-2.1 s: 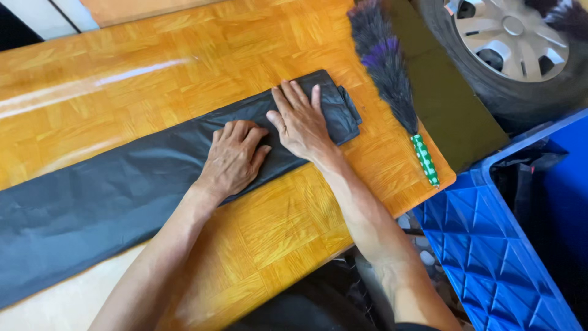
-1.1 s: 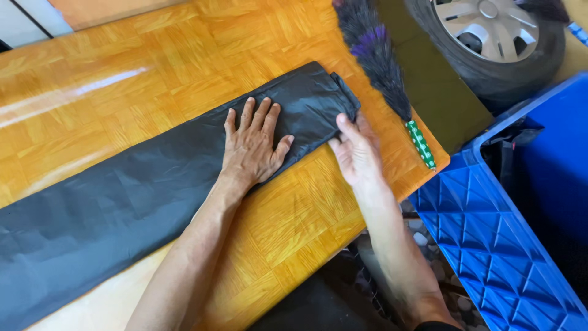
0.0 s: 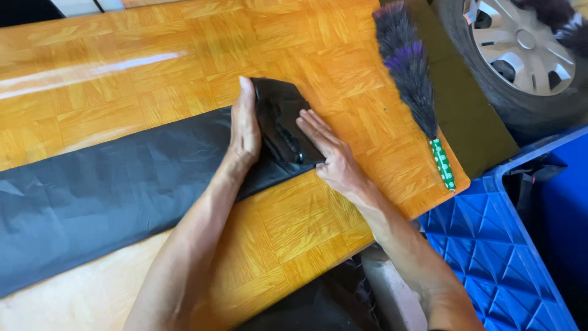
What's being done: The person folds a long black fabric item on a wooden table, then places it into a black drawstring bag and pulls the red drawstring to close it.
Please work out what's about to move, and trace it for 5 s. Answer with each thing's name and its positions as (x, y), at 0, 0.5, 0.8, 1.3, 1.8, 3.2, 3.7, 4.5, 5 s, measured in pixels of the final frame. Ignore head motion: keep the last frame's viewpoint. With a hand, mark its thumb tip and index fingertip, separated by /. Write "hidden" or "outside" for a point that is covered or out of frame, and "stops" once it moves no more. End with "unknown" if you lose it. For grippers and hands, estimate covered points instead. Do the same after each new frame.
long black folded fabric with red patch: (142, 182) (142, 183) (144, 183) (136, 190) (128, 192) (129, 190) (126, 191) (118, 193) (115, 194)
left hand: (247, 77)/(277, 77) (288, 118)/(272, 91) (282, 113)/(266, 89) (282, 115)/(266, 93) (258, 124)/(236, 93) (265, 134)/(252, 98) (261, 132)/(250, 98) (258, 130)/(247, 97) (256, 140)/(258, 109)
right hand: (321, 164)/(296, 118) (325, 165)/(313, 116) (321, 168)/(309, 120) (320, 167)/(308, 119) (320, 169)/(291, 130) (310, 173)/(308, 126) (315, 164)/(309, 127) (240, 143)/(251, 103) (251, 149)/(255, 104)

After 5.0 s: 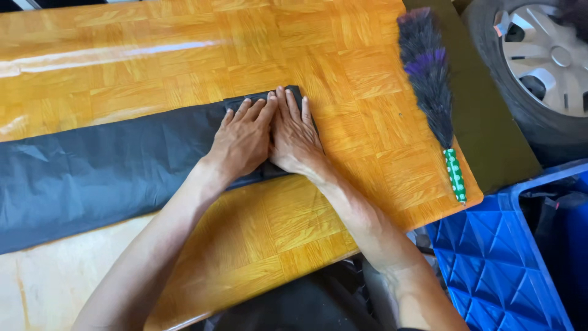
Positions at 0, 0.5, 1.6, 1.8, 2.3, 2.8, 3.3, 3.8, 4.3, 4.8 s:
long black folded fabric with red patch: (133, 167) (141, 167) (149, 163) (139, 166) (132, 177) stops
left hand: (268, 129)/(273, 100) (273, 145)/(266, 108) (272, 147)/(273, 120) (270, 146)/(272, 119) (267, 148)/(273, 123) (265, 149)/(259, 116) (242, 160)/(229, 107) (43, 102)/(8, 71) outside outside
right hand: (263, 139)/(271, 96) (301, 109)/(303, 82) (312, 167)/(317, 127) (314, 166)/(310, 135) (268, 130)/(277, 100) (259, 133)/(260, 102) (236, 136)/(239, 107) (220, 151)/(237, 113) (229, 148)/(246, 111) (232, 149)/(247, 111)

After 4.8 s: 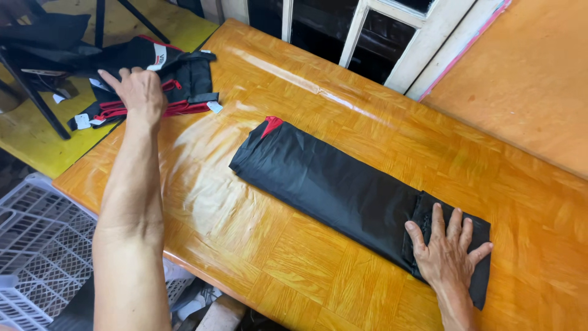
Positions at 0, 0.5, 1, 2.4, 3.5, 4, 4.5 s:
black VISION pouch with red zipper: (124, 58) (295, 82) (479, 185) (468, 162) (462, 168) (455, 167) (465, 171)
left hand: (148, 96)/(153, 91) (354, 101)/(351, 75) (450, 166)/(464, 162) (452, 249)/(442, 202) (448, 244)/(443, 202) stops
right hand: (410, 224)/(438, 207) (415, 223)/(442, 205) (419, 232)/(447, 212) (491, 192)/(494, 198) (465, 137)/(466, 123) (450, 124)/(449, 125) (507, 131)/(525, 134)

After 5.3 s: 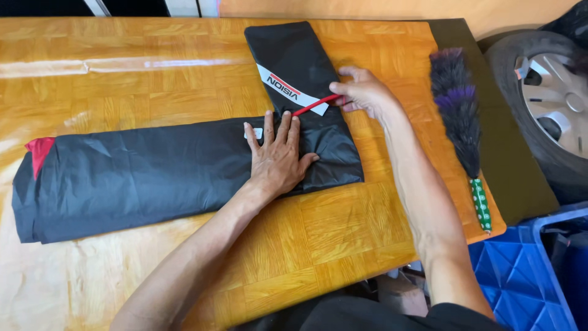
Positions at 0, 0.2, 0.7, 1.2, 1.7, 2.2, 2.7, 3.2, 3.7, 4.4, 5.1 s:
black VISION pouch with red zipper: (292, 69) (299, 70) (301, 68) (298, 64) (294, 66) (297, 67) (299, 66) (302, 66) (310, 66) (310, 66) (302, 56)
left hand: (317, 156)/(295, 118) (318, 156)/(295, 117) (319, 158)/(307, 123) (316, 154)/(306, 120) (317, 154)/(307, 121) (318, 154)/(307, 122) (322, 153)/(308, 124) (323, 153)/(309, 124) (318, 151)/(308, 124) (280, 110)/(275, 94) (316, 74)/(308, 73)
right hand: (328, 86)/(342, 72) (335, 95)/(346, 85) (333, 94)/(342, 95) (274, 72)/(287, 42) (282, 63)/(301, 25) (296, 50)/(310, 26) (334, 95)/(342, 87) (337, 87)/(343, 86) (318, 145)/(320, 124) (310, 153)/(320, 124) (311, 153)/(322, 124)

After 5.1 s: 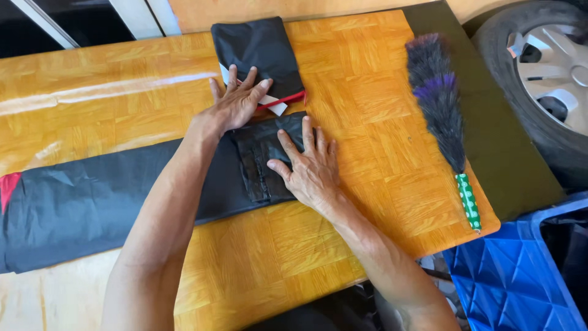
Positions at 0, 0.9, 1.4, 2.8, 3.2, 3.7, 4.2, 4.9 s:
long black folded fabric with red patch: (147, 188) (147, 188) (147, 188) (138, 198) (137, 196) (96, 204) (109, 202) (176, 188)
left hand: (268, 82)/(268, 80) (249, 149)/(244, 142) (257, 169)/(255, 141) (259, 173)/(257, 140) (240, 157)/(241, 138) (176, 125)/(179, 125) (214, 157)/(200, 132) (259, 177)/(247, 134)
right hand: (269, 164)/(281, 132) (268, 164)/(280, 133) (294, 161)/(330, 116) (256, 187)/(273, 164) (267, 193)/(286, 176) (251, 203)/(227, 170) (255, 197)/(231, 177) (280, 204)/(282, 148)

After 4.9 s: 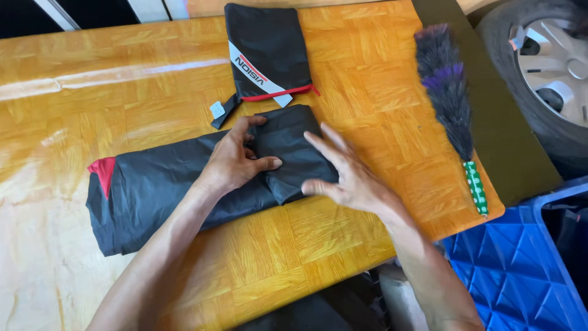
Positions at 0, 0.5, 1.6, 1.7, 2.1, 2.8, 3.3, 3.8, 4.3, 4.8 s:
long black folded fabric with red patch: (200, 175) (214, 173) stops
left hand: (278, 165)/(264, 121) (269, 164)/(254, 120) (268, 153)/(270, 140) (268, 153)/(269, 140) (267, 153)/(269, 140) (282, 160)/(268, 144) stops
right hand: (303, 192)/(303, 135) (268, 171)/(275, 131) (283, 147)/(290, 126) (290, 122)/(295, 100) (307, 76)/(307, 58) (304, 74)/(297, 68) (295, 77)/(292, 75) (293, 105)/(297, 86) (273, 147)/(282, 118) (314, 97)/(312, 77)

